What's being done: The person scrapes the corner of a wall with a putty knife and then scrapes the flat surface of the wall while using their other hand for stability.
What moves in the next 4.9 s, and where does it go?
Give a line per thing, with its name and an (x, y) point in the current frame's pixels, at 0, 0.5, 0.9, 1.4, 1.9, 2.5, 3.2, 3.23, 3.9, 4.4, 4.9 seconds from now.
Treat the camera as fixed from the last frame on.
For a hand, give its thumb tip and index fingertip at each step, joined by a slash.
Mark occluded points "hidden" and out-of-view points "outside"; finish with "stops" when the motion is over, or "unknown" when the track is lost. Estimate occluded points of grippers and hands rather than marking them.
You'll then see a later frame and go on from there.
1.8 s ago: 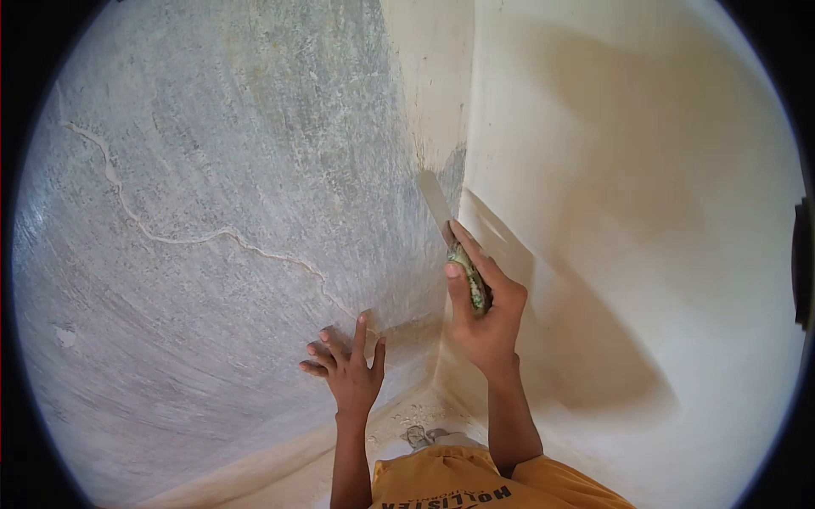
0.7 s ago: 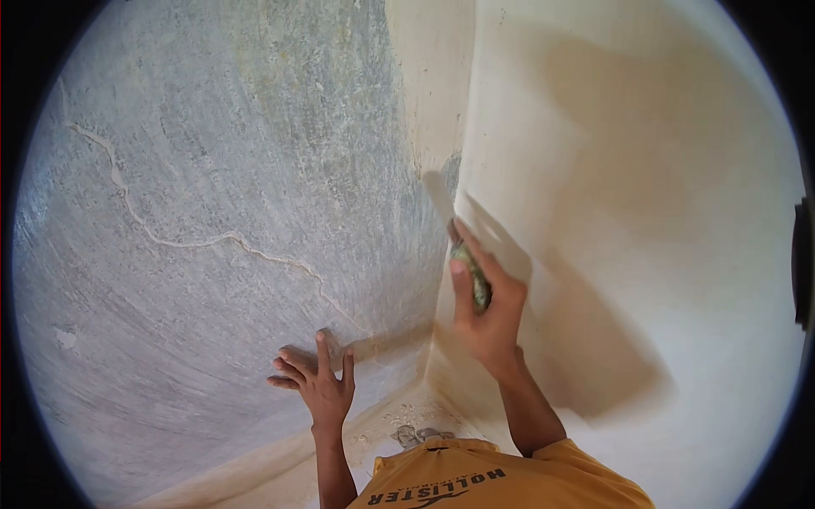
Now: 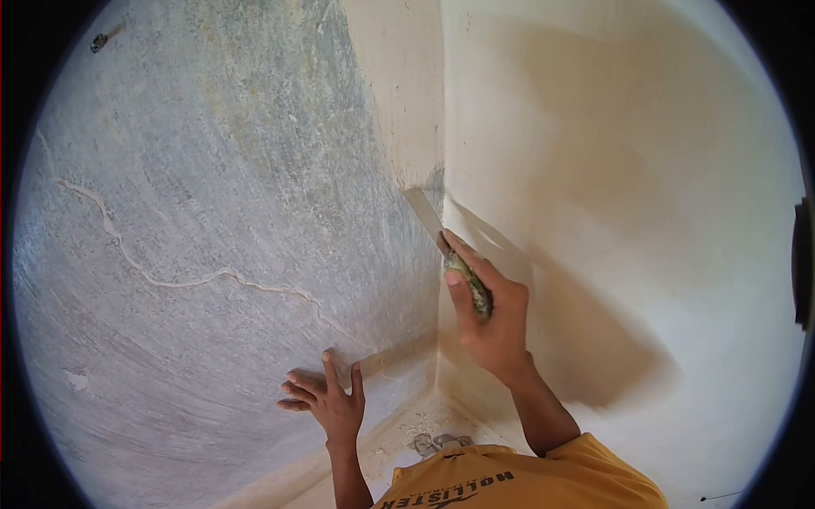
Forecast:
green-handled putty knife: (448, 253) (444, 258) (438, 261) (441, 260) (446, 262) (446, 265) (457, 239) (458, 238) (446, 261) (452, 240) (460, 223)
right hand: (448, 277)/(451, 237) (444, 279)/(448, 238) (437, 285)/(442, 243) (439, 285)/(445, 243) (449, 281)/(452, 237) (450, 279)/(452, 236) (459, 266)/(459, 222) (458, 266)/(458, 223) (452, 278)/(452, 234) (453, 263)/(461, 217) (456, 257)/(459, 214)

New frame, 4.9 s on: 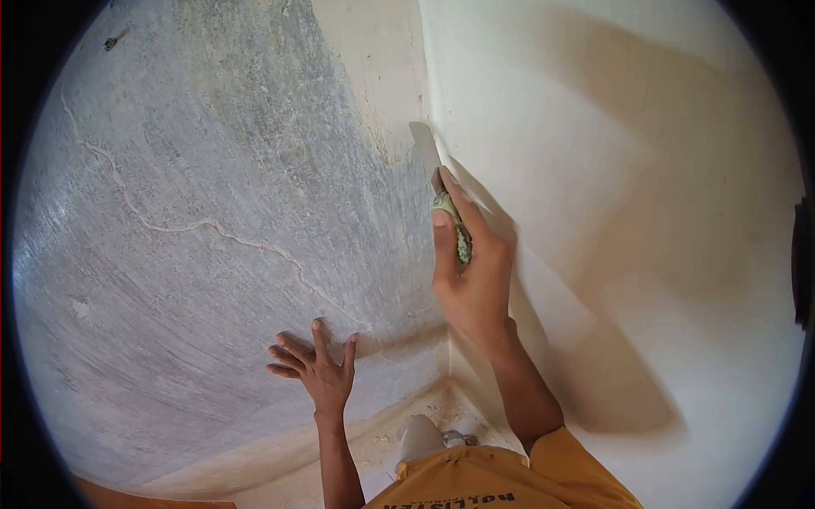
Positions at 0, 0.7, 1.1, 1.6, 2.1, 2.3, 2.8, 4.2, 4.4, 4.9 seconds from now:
green-handled putty knife: (441, 193) (426, 218) (434, 213) (434, 211) (434, 215) (442, 200) (450, 193) (450, 204) (448, 196) (446, 184)
right hand: (434, 229)/(442, 185) (427, 242)/(435, 194) (435, 231)/(446, 185) (437, 234)/(443, 191) (439, 234)/(443, 191) (442, 233)/(446, 191) (450, 220)/(455, 179) (450, 227)/(456, 187) (447, 221)/(455, 178) (444, 204)/(451, 166)

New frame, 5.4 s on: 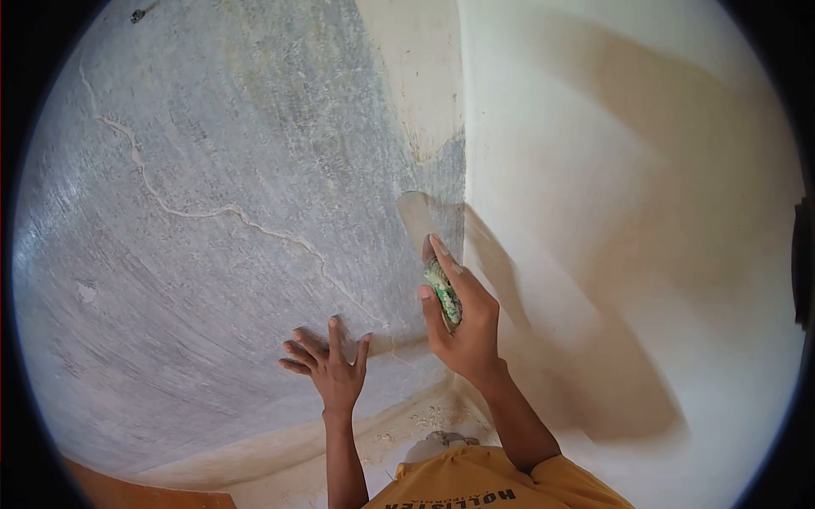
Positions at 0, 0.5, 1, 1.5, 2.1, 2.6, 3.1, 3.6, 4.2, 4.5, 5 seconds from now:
green-handled putty knife: (430, 258) (428, 248) (429, 214) (426, 298) (409, 389) (372, 340) (418, 271) (425, 214) (447, 308) (452, 361) (466, 240)
left hand: (365, 340)/(327, 317) (361, 349)/(333, 325) (365, 357)/(342, 328) (362, 359)/(340, 333) (409, 401)/(403, 371) (381, 358)/(360, 319) (429, 282)/(442, 271) (442, 241)/(440, 240) (431, 326)/(458, 326) (404, 378)/(440, 361) (331, 384)/(331, 358)
right hand: (428, 285)/(439, 235) (427, 265)/(428, 221) (423, 238)/(434, 200) (426, 323)/(437, 285) (412, 411)/(443, 366) (505, 382)/(515, 345) (508, 386)/(510, 348) (508, 387)/(509, 350) (507, 377)/(505, 344) (460, 384)/(459, 356) (465, 265)/(463, 235)

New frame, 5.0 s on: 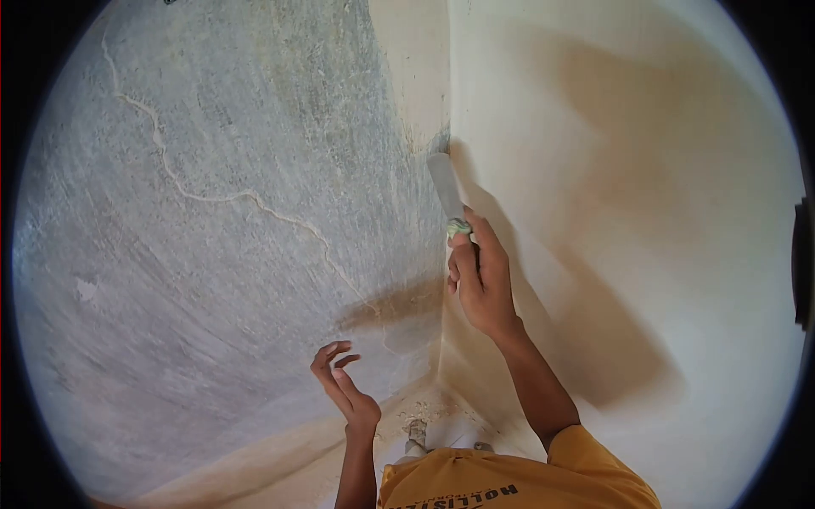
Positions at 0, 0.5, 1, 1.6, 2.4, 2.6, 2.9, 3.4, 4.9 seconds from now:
green-handled putty knife: (456, 220) (420, 232) (424, 213) (422, 215) (436, 225) (438, 211) (438, 218) (431, 244) (448, 207)
left hand: (338, 367)/(334, 344) (360, 340)/(335, 315) (366, 343)/(342, 315) (366, 340)/(345, 314) (361, 334)/(341, 311) (361, 334)/(337, 311) unknown
right hand: (456, 241)/(452, 217) (425, 256)/(422, 216) (422, 241)/(425, 205) (423, 247)/(429, 202) (443, 241)/(441, 206) (445, 232)/(442, 194) (444, 237)/(442, 202) (434, 262)/(435, 232) (454, 225)/(450, 189)

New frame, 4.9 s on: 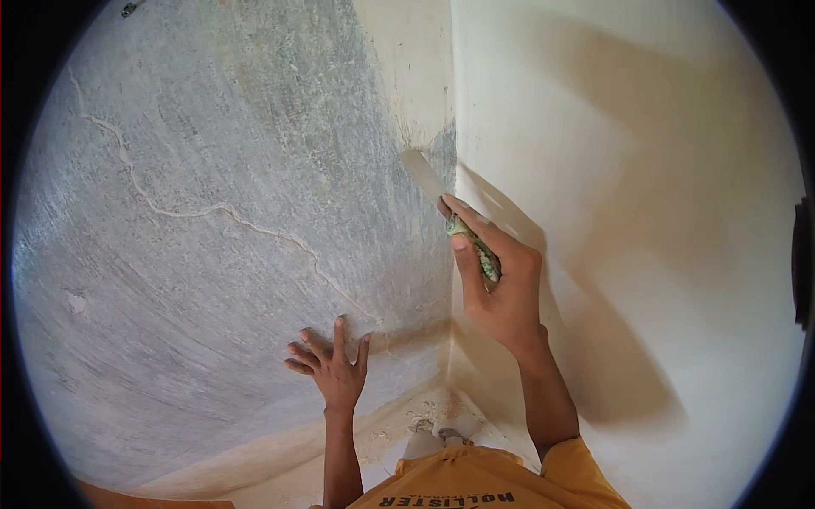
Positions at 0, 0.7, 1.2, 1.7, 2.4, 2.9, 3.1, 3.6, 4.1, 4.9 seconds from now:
green-handled putty knife: (451, 219) (442, 238) (443, 219) (440, 239) (437, 226) (438, 225) (441, 225) (442, 234) (444, 223) (439, 223)
right hand: (457, 240)/(453, 198) (448, 254)/(444, 213) (452, 252)/(451, 198) (449, 265)/(448, 211) (447, 253)/(446, 195) (448, 257)/(445, 199) (449, 253)/(448, 197) (449, 258)/(449, 205) (453, 252)/(450, 196) (449, 251)/(445, 194)

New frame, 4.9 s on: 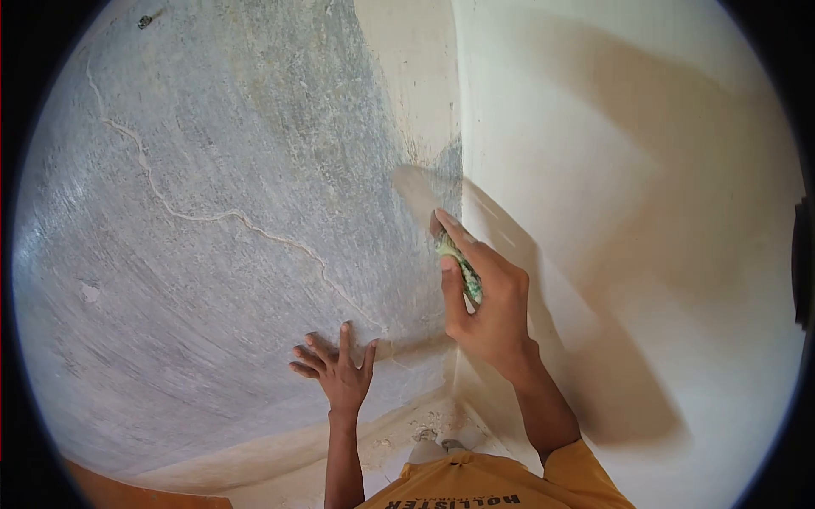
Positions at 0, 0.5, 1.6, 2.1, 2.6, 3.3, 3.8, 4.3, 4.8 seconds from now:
right hand: (450, 264)/(446, 208) (455, 267)/(452, 217) (454, 262)/(449, 213) (459, 255)/(454, 203) (454, 254)/(446, 211) (444, 258)/(446, 214) (445, 258)/(449, 219) (442, 264)/(446, 226) (449, 261)/(454, 225)

